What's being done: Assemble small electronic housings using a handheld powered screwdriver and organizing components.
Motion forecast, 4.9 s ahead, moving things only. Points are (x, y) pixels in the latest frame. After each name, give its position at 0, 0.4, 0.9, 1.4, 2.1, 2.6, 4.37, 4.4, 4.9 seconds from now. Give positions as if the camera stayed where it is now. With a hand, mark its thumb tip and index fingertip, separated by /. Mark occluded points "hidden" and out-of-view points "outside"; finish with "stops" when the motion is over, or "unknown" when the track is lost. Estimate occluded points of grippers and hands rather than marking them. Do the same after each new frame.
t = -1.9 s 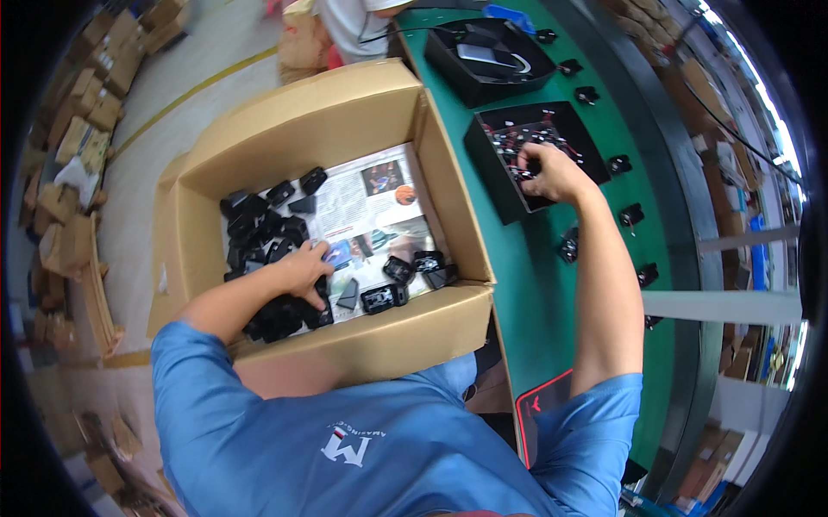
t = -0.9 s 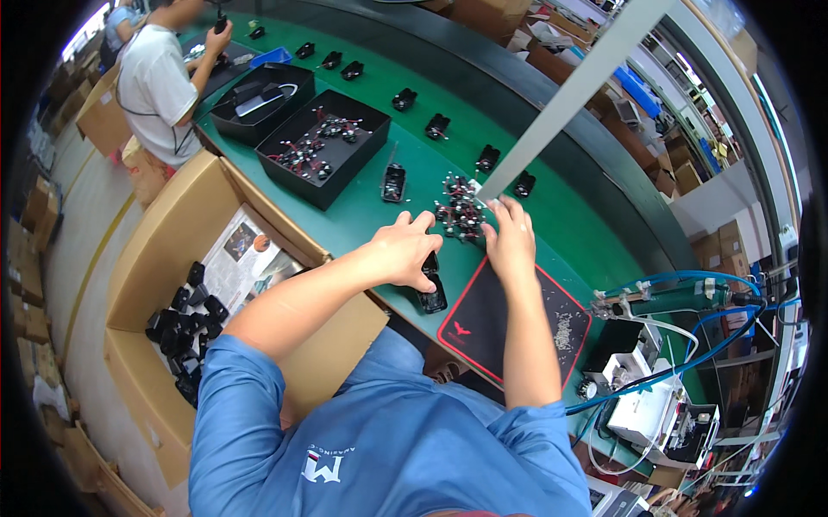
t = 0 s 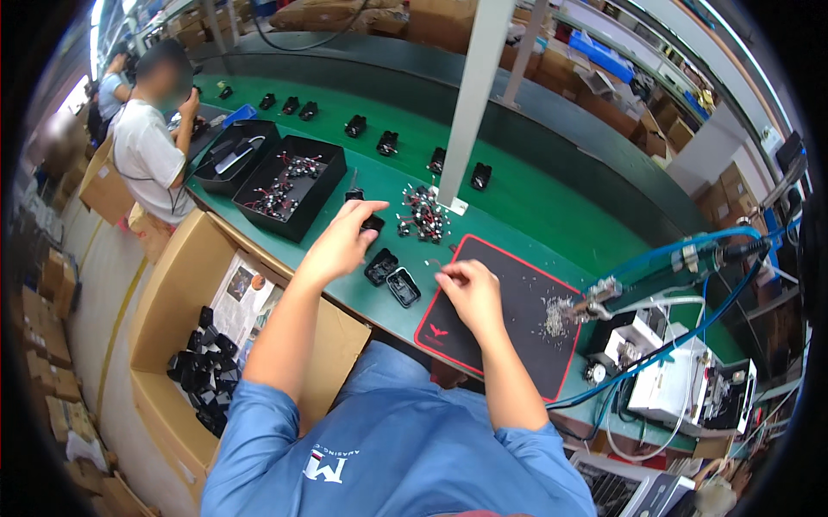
black plastic housing: (373, 225) (489, 323) (472, 326) (487, 334) stops
green powered screwdriver: (666, 274) (666, 274) (666, 274) (666, 274) (666, 274) (630, 289) (598, 287) stops
small black wired component: (440, 266) (497, 359) (509, 357) (487, 343) (482, 338) hidden hidden hidden hidden
left hand: (375, 241)/(389, 213) (480, 331)/(497, 319) (461, 360)/(489, 306) (474, 357)/(504, 318) (482, 358)/(491, 326) stops
right hand: (439, 280)/(446, 275) (492, 361)/(501, 352) (507, 360)/(511, 354) (484, 351)/(489, 344) (650, 285)/(674, 262) (665, 325)/(611, 258) (617, 323)/(553, 261) stops

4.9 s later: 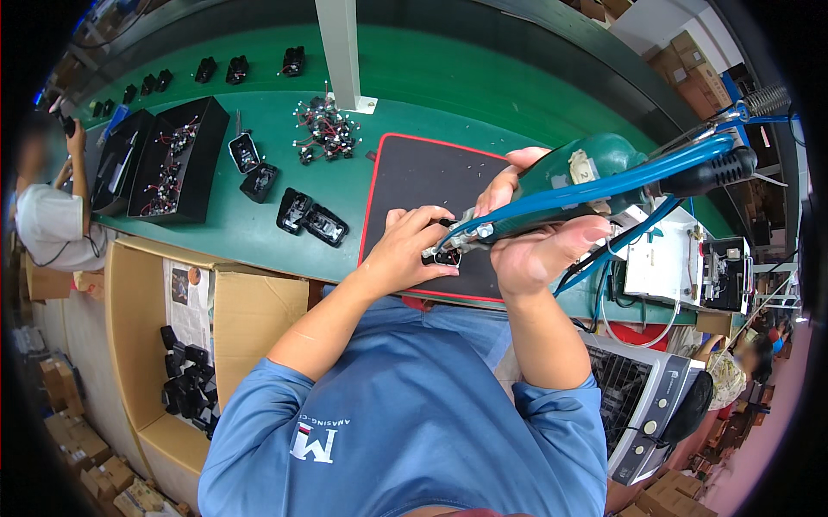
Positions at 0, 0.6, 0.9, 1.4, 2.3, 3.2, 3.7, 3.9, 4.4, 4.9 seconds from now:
black plastic housing: (442, 248) (442, 249) (444, 249) (439, 246) (388, 64) stops
black plastic housing: (326, 225) (326, 225) (326, 225) (326, 225) (326, 225) (320, 233) (385, 248) (431, 236) (440, 234) (443, 240)
green powered screwdriver: (576, 184) (575, 183) (576, 184) (569, 190) (632, 194) (664, 183) stops
small black wired component: hidden hidden hidden hidden hidden (375, 160) (470, 270) (462, 264) (468, 267) (478, 268)
left hand: (452, 276)/(447, 240) (451, 275)/(447, 241) (451, 277)/(447, 242) (450, 276)/(451, 226) (388, 147)/(386, 110) (359, 240)/(331, 200) (405, 273)/(397, 217) (435, 262)/(442, 212) (443, 267)/(448, 209) (441, 271)/(451, 215)
right hand: (617, 244)/(509, 150) (614, 242)/(505, 152) (616, 243)/(507, 149) (604, 250)/(506, 160) (674, 246)/(626, 156) (372, 167)/(379, 154) (464, 274)/(465, 256) (463, 284)/(471, 259) (460, 275)/(473, 261) (476, 271)/(482, 261)

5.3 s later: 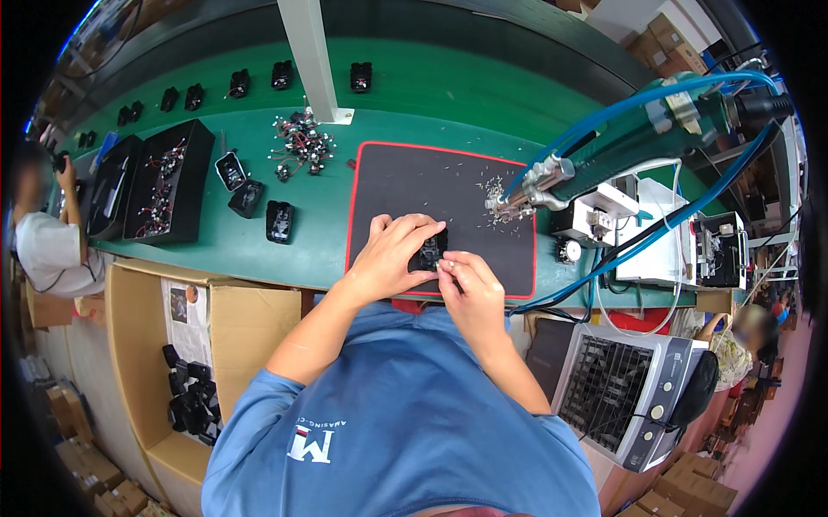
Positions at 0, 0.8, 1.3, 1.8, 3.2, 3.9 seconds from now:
green powered screwdriver: (640, 138) (640, 138) (613, 113) (565, 181) (590, 159) (552, 176)
left hand: (429, 275)/(442, 225) (433, 276)/(440, 229) (434, 273)/(427, 248) (436, 272)/(425, 252) (438, 275)/(435, 229) (439, 276)/(433, 238)
right hand: (445, 268)/(447, 263) (459, 261)/(452, 244) (648, 131)/(572, 76) (579, 244)/(500, 158) (645, 225)/(518, 118) (577, 234)/(481, 146)

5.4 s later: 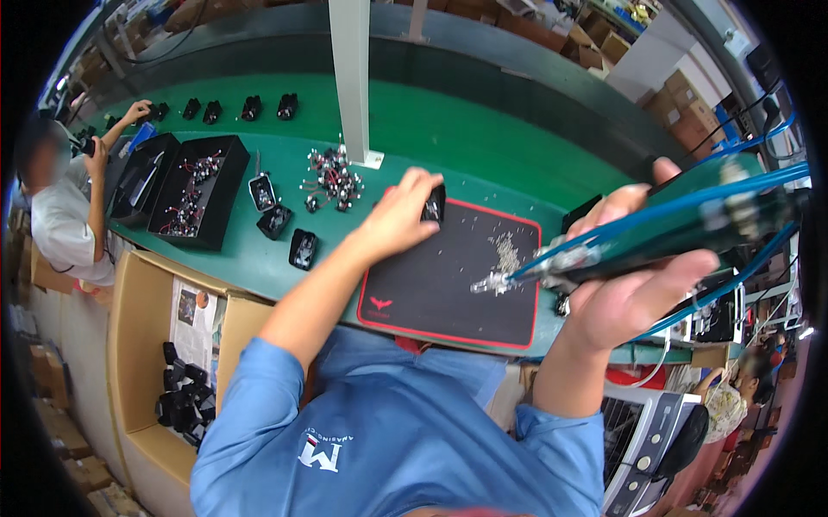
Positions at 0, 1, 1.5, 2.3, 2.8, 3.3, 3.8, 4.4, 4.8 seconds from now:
black plastic housing: (433, 203) (386, 128) stops
black plastic housing: (303, 248) (300, 251) (302, 260) (418, 279) (421, 285) stops
green powered screwdriver: (673, 226) (617, 167) stops
small black wired component: hidden hidden (368, 219) (446, 305) (449, 308) (442, 319) (424, 301) stops
left hand: (431, 227)/(437, 177) (323, 258)/(296, 232) (324, 271)/(308, 243) (429, 305)/(422, 264) (424, 319)/(428, 273) (425, 319)/(431, 274) (423, 318)/(434, 278) (425, 317)/(434, 275) (427, 314)/(432, 270)
right hand: (713, 269)/(645, 157) (329, 210)/(360, 194) (365, 230)/(362, 206) (441, 316)/(462, 312) (447, 316)/(454, 304) (444, 325)/(448, 318) (429, 307)/(432, 299) stops

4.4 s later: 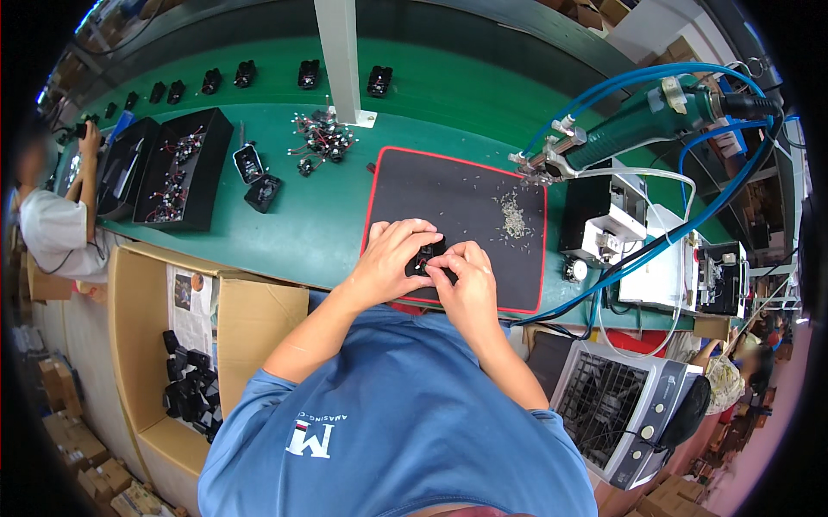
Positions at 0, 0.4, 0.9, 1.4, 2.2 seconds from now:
small black wired component: (428, 265) (431, 266) (478, 269) (465, 268) (433, 257)
right hand: (433, 270)/(436, 263) (437, 269)/(442, 261) (482, 282)/(489, 271) (471, 276)/(471, 271) (441, 270)/(445, 254)

